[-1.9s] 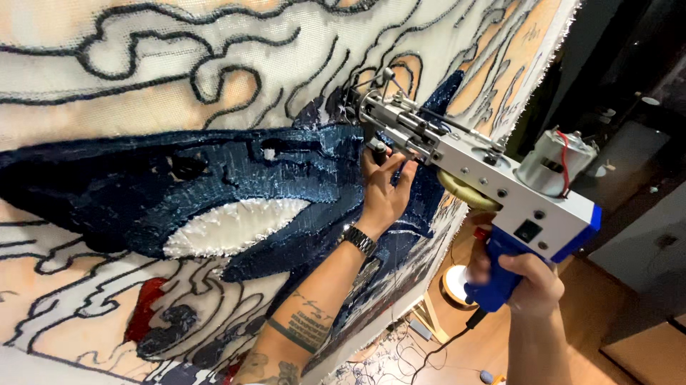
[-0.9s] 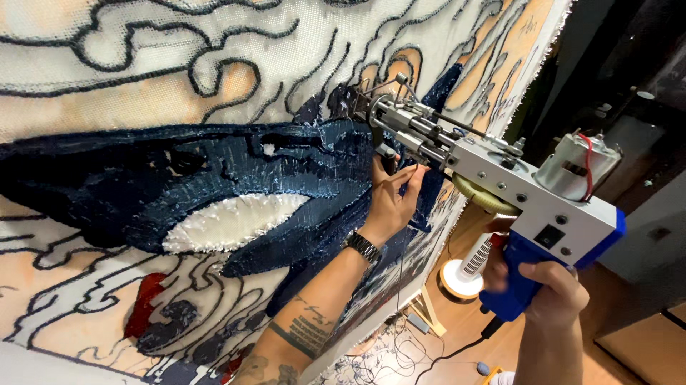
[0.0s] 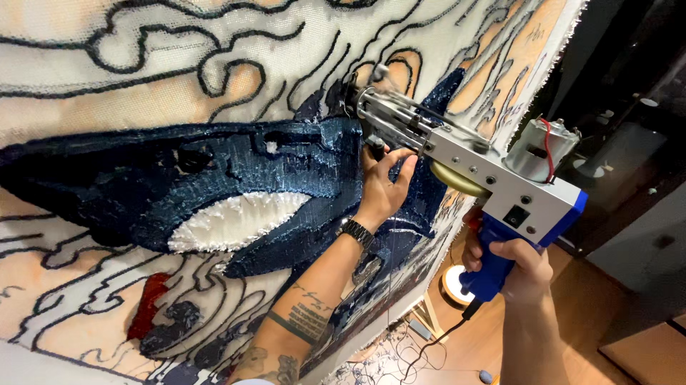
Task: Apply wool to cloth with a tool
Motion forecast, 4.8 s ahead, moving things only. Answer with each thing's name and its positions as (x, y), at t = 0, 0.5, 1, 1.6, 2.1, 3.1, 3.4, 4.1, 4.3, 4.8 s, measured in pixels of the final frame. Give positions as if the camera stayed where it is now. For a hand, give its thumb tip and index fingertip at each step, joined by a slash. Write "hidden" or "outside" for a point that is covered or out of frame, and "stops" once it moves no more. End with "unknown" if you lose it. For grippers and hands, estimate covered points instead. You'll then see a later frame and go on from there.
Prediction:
silver and blue tufting gun: (485, 174) (491, 182) (528, 202) (543, 209) (518, 200) (482, 172) (485, 174) (524, 203) (557, 223) (518, 192)
left hand: (412, 159)/(407, 153) (410, 162)/(416, 158) (433, 172)/(435, 175) (441, 180)/(444, 176) (430, 187)/(439, 179) (411, 160)/(408, 155) (412, 160)/(413, 150) (429, 172)/(425, 178) (447, 168)/(445, 170) (432, 175)/(432, 175)
right hand: (492, 253)/(468, 225) (510, 259)/(479, 234) (547, 284)/(511, 246) (560, 297)/(523, 258) (542, 285)/(503, 249) (493, 250)/(466, 216) (493, 250)/(467, 216) (531, 262)/(500, 235) (549, 272)/(525, 248) (528, 254)/(509, 237)

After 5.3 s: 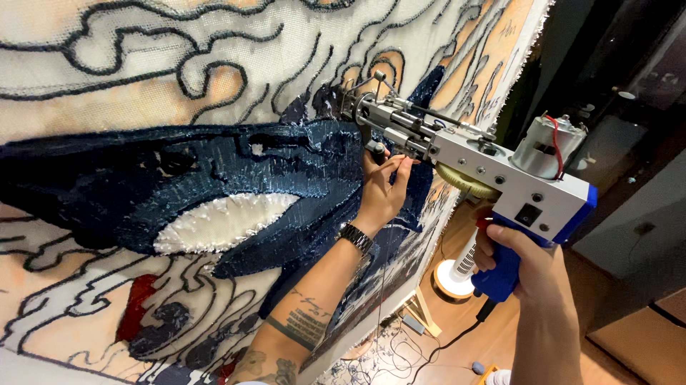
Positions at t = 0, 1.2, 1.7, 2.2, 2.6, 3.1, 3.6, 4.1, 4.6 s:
silver and blue tufting gun: (489, 173) (462, 159) (497, 178) (511, 179) (490, 173) (480, 160) (452, 151) (449, 152) (466, 150)
left hand: (407, 162)/(414, 164) (397, 145)/(393, 140) (408, 161)/(410, 160) (416, 164)/(429, 163) (408, 167)/(419, 167) (402, 161)/(413, 163) (394, 146)/(390, 144) (392, 148)/(386, 143) (397, 153)/(392, 145)
right hand: (492, 227)/(493, 222) (463, 221)/(451, 200) (510, 246)/(488, 229) (526, 250)/(496, 224) (510, 242)/(492, 216) (497, 227)/(483, 200) (461, 220)/(445, 198) (454, 225)/(442, 203) (484, 219)/(463, 202)

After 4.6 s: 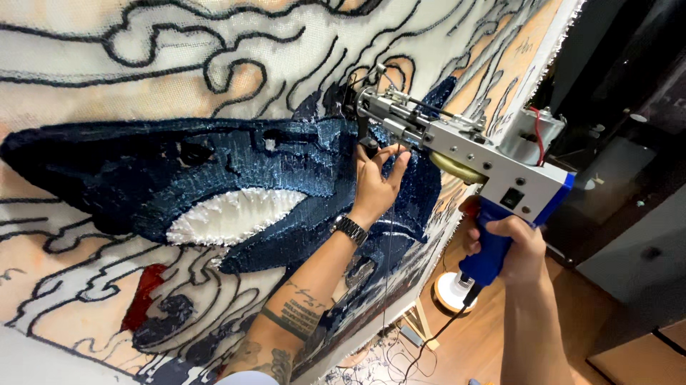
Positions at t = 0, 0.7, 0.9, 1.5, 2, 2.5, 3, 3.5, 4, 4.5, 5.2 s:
silver and blue tufting gun: (479, 159) (491, 177) (508, 190) (519, 198) (503, 188) (483, 170) (465, 177) (473, 169) (478, 184) (503, 224) (511, 200)
left hand: (409, 159)/(405, 152) (415, 158)/(407, 154) (421, 168)/(426, 163) (429, 179)/(435, 175) (421, 181)/(427, 178) (412, 168)/(410, 162) (404, 164)/(398, 155) (406, 160)/(397, 153) (410, 169)/(397, 158) (425, 182)/(422, 172) (427, 184)/(418, 189)
right hand: (495, 228)/(475, 210) (503, 251)/(477, 220) (521, 262)/(497, 234) (535, 270)/(509, 237) (523, 258)/(505, 223) (500, 234)/(486, 200) (472, 236)/(457, 210) (482, 231)/(466, 210) (481, 236)/(466, 233) (513, 289)/(525, 263) (508, 261)/(509, 258)

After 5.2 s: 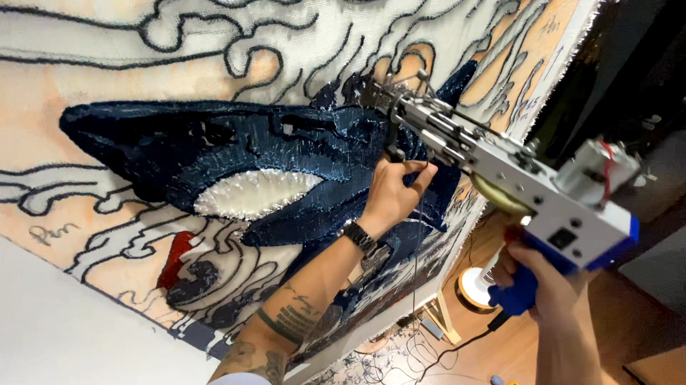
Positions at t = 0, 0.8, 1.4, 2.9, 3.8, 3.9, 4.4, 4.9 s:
silver and blue tufting gun: (519, 187) (510, 161) (512, 164) (484, 154) (494, 152) (500, 157) (544, 179) (515, 166)
left hand: (434, 170)/(427, 175) (425, 155)/(422, 157) (426, 158)/(422, 159) (407, 150)/(403, 145) (426, 135)/(417, 129) (430, 138)/(416, 132) (446, 141)/(447, 147) (436, 154)/(432, 154)
right hand: (512, 248)/(513, 244) (501, 214)/(491, 209) (503, 218)/(492, 213) (469, 196)/(471, 223) (484, 203)/(467, 190) (489, 209)/(481, 201) (533, 238)/(515, 224) (511, 225)/(504, 214)

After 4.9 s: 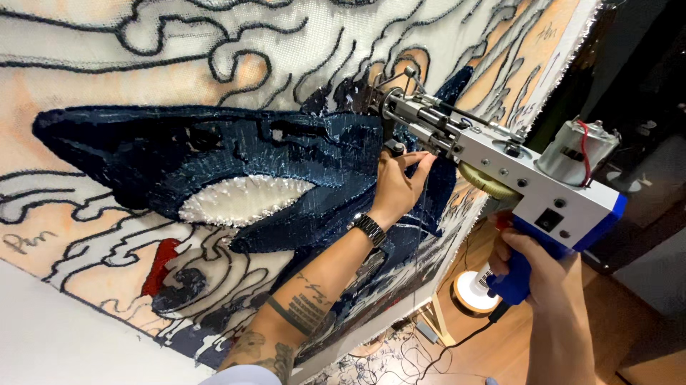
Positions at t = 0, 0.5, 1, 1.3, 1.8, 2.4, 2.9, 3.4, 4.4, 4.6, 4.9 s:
silver and blue tufting gun: (511, 173) (494, 158) (489, 156) (493, 146) (507, 162) (540, 184) (516, 175) (496, 156) (490, 157) (487, 155) (489, 146)
left hand: (432, 160)/(427, 160) (421, 147)/(418, 147) (419, 139)/(414, 139) (424, 134)/(416, 125) (425, 138)/(422, 140) (447, 159)/(448, 152) (434, 162)/(437, 165) (423, 149)/(423, 151) (419, 147)/(411, 140) (419, 145)/(410, 141) (420, 138)/(409, 129)
right hand: (506, 233)/(499, 223) (486, 211)/(493, 199) (480, 205)/(478, 195) (482, 198)/(476, 195) (497, 218)/(495, 205) (537, 243)/(519, 226) (512, 233)/(508, 228) (491, 209)/(496, 206) (479, 207)/(466, 198) (479, 205)/(475, 199) (479, 198)/(469, 195)

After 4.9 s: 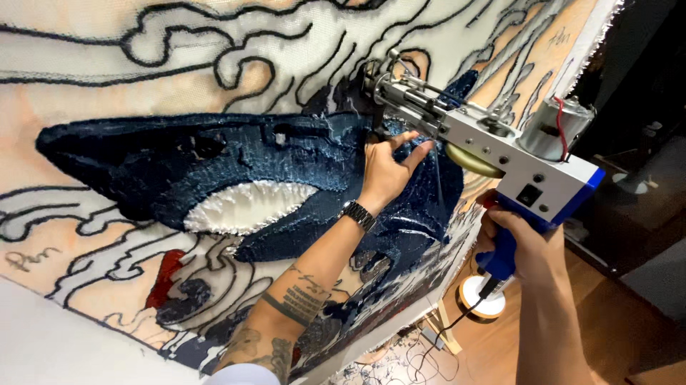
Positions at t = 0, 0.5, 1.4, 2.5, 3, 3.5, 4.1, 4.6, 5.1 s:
silver and blue tufting gun: (501, 156) (504, 148) (559, 193) (503, 166) (498, 165) (504, 158) (507, 210) (546, 262) (520, 263)
left hand: (428, 148)/(417, 139) (435, 139)/(421, 124) (460, 161)/(457, 152) (428, 164)/(423, 167) (426, 162)/(422, 158) (423, 159)/(415, 149) (427, 187)/(425, 178) (370, 104)/(370, 67) (371, 64)/(374, 66)
right hand: (491, 210)/(481, 207) (496, 202)/(485, 199) (551, 258)/(538, 234) (502, 222)/(506, 211) (487, 222)/(485, 218) (503, 214)/(484, 209) (507, 263)/(501, 252) (534, 297)/(539, 313) (517, 301)/(518, 289)

